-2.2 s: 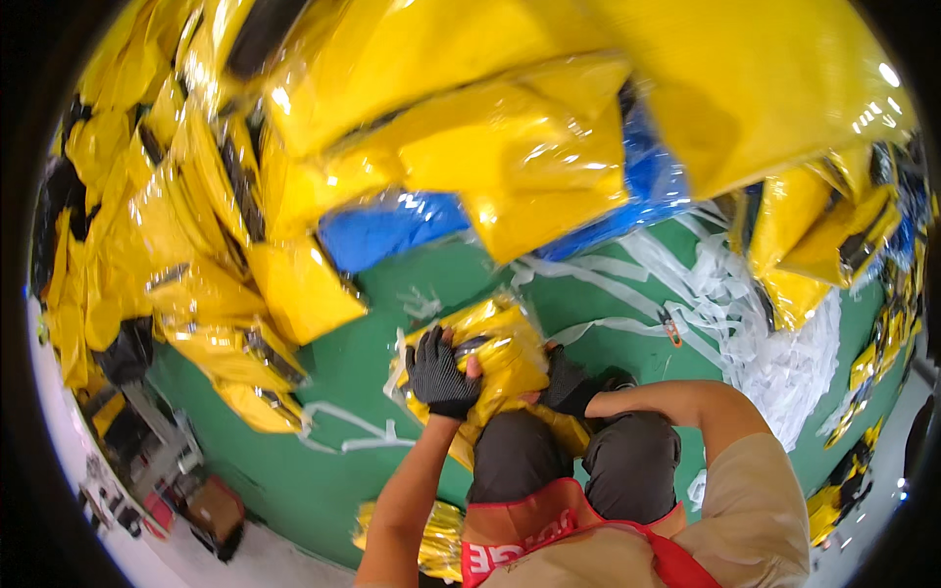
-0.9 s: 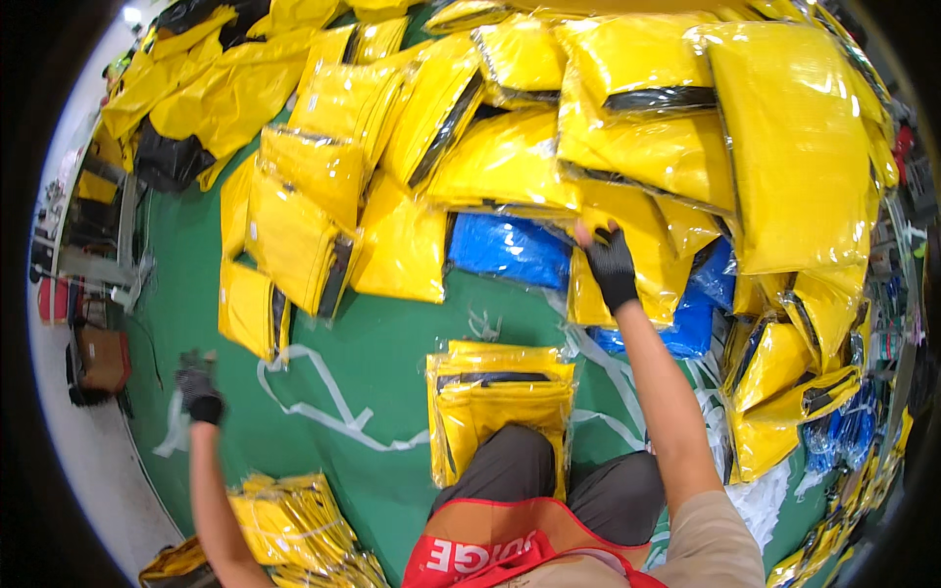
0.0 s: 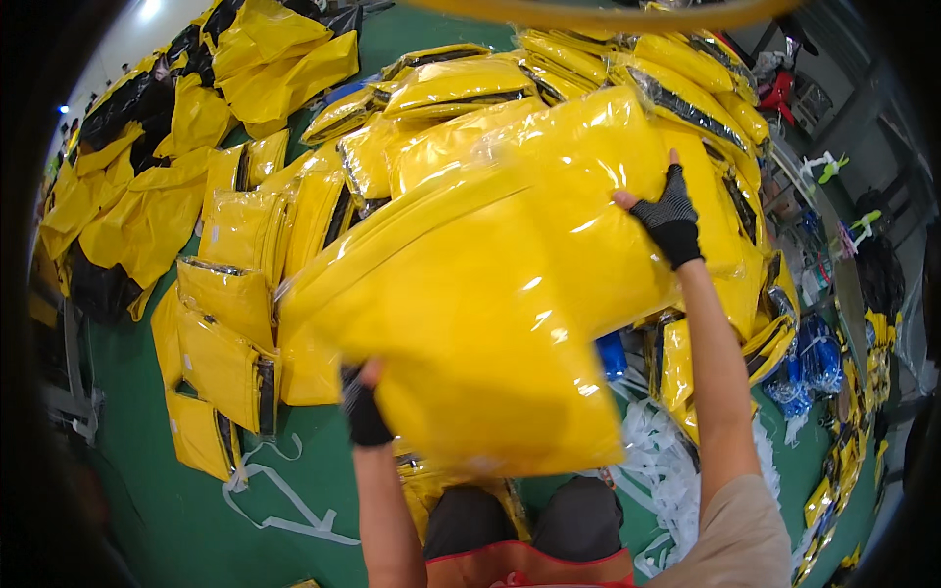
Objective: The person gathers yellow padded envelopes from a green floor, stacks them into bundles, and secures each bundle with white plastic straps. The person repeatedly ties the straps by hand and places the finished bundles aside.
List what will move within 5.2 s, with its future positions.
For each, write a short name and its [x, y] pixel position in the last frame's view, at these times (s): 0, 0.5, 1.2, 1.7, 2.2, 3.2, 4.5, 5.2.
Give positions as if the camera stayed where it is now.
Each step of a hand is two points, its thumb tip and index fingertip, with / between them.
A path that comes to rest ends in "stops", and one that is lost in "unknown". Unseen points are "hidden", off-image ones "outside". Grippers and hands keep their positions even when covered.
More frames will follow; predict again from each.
yellow plastic-wrapped envelope: [463, 331] [573, 255] [429, 484] [465, 483] [460, 446] [441, 470] hidden hidden
yellow plastic-wrapped envelope: [588, 206] [454, 264] [454, 264] [454, 264] [454, 264] [443, 292] [382, 399] [437, 532]
left hand: [380, 366]/[378, 342] [505, 231]/[507, 220] [353, 552]/[345, 535] [438, 522]/[380, 481] [453, 482]/[418, 452] [396, 349]/[364, 325] [274, 420]/[314, 400] [388, 568]/[367, 555]
right hand: [627, 197]/[674, 156] [633, 227]/[634, 209] [493, 523]/[496, 447] [498, 520]/[507, 471] [479, 508]/[518, 476] [483, 314]/[496, 292] [442, 392]/[445, 341] [508, 553]/[518, 506]

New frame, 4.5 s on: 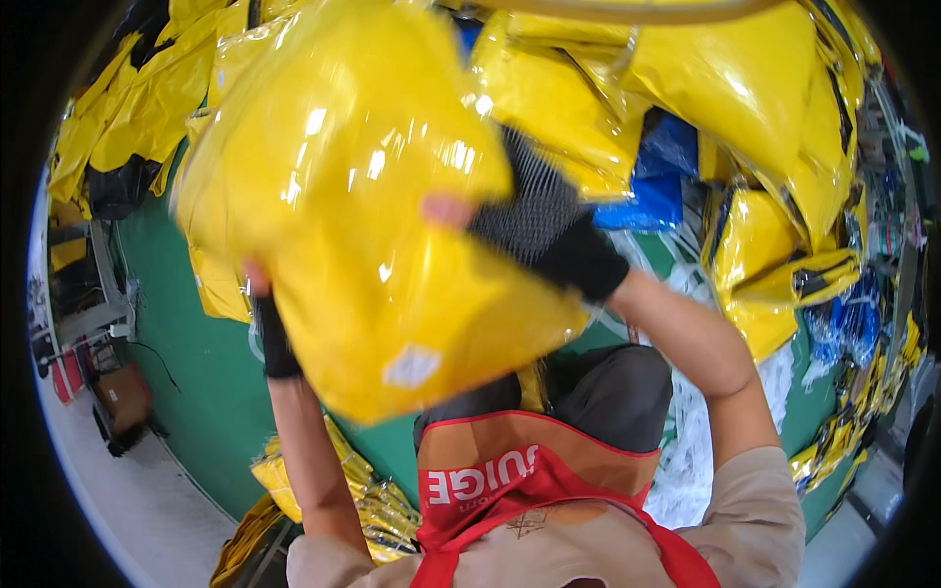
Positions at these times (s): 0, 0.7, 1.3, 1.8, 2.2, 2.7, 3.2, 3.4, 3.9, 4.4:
yellow plastic-wrapped envelope: [375, 213] [444, 373] [480, 351] [471, 328] [470, 304] [471, 277] [466, 264] [465, 272] [459, 331] [459, 331]
long white plastic strap: [296, 327] [296, 327] [296, 327] [296, 327] [296, 327] [296, 327] [296, 327] [296, 327] [320, 357] [333, 362]
left hand: [248, 255]/[302, 222] [389, 408]/[372, 391] [465, 322]/[436, 272] [471, 301]/[438, 259] [464, 308]/[436, 263] [460, 284]/[435, 257] [457, 274]/[442, 259] [453, 270]/[439, 255] [331, 342]/[345, 334] [338, 357]/[340, 359]
right hand: [430, 204]/[451, 135] [507, 415]/[530, 359] [465, 408]/[483, 356] [461, 381]/[476, 339] [473, 370]/[478, 354] [479, 292]/[532, 264] [481, 273]/[524, 257] [478, 274]/[520, 257] [548, 304]/[557, 306] [617, 313]/[616, 323]

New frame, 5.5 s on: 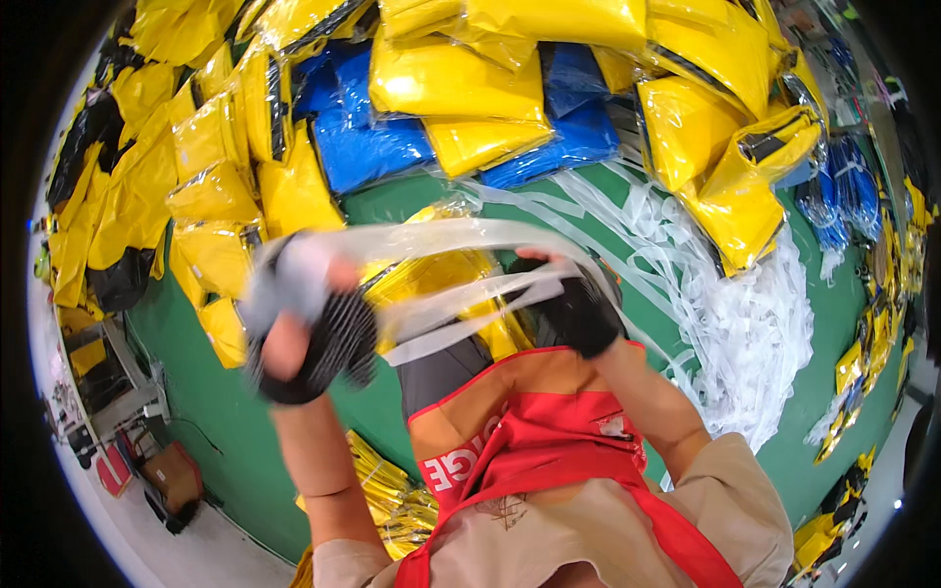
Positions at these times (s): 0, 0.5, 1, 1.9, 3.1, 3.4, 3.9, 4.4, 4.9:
stack of yellow plastic-wrapped envelopes: [434, 279] [434, 279] [434, 279] [434, 279] [434, 279] [434, 279] [434, 279] [434, 279] [475, 292]
yellow plastic-wrapped envelope: [438, 291] [438, 291] [438, 291] [438, 291] [438, 291] [438, 291] [438, 291] [438, 291] [478, 290]
long white plastic strap: [448, 279] [437, 331] [497, 334] [400, 362] [334, 388] [323, 398] [405, 354] [395, 341] [409, 331]
left hand: [295, 331]/[346, 286] [397, 510]/[428, 510] [420, 487]/[418, 498] [423, 350]/[431, 356] [417, 383]/[408, 379] [408, 391]/[403, 394] [460, 436]/[460, 436] [516, 413]/[517, 411] [520, 386]/[518, 380]
right hand: [538, 248]/[508, 244] [346, 92]/[352, 86] [398, 106]/[388, 86] [418, 291]/[425, 301] [333, 218]/[345, 243] [407, 157]/[399, 169] [328, 207]/[329, 193] [345, 210]/[354, 193] [377, 227]/[395, 220]

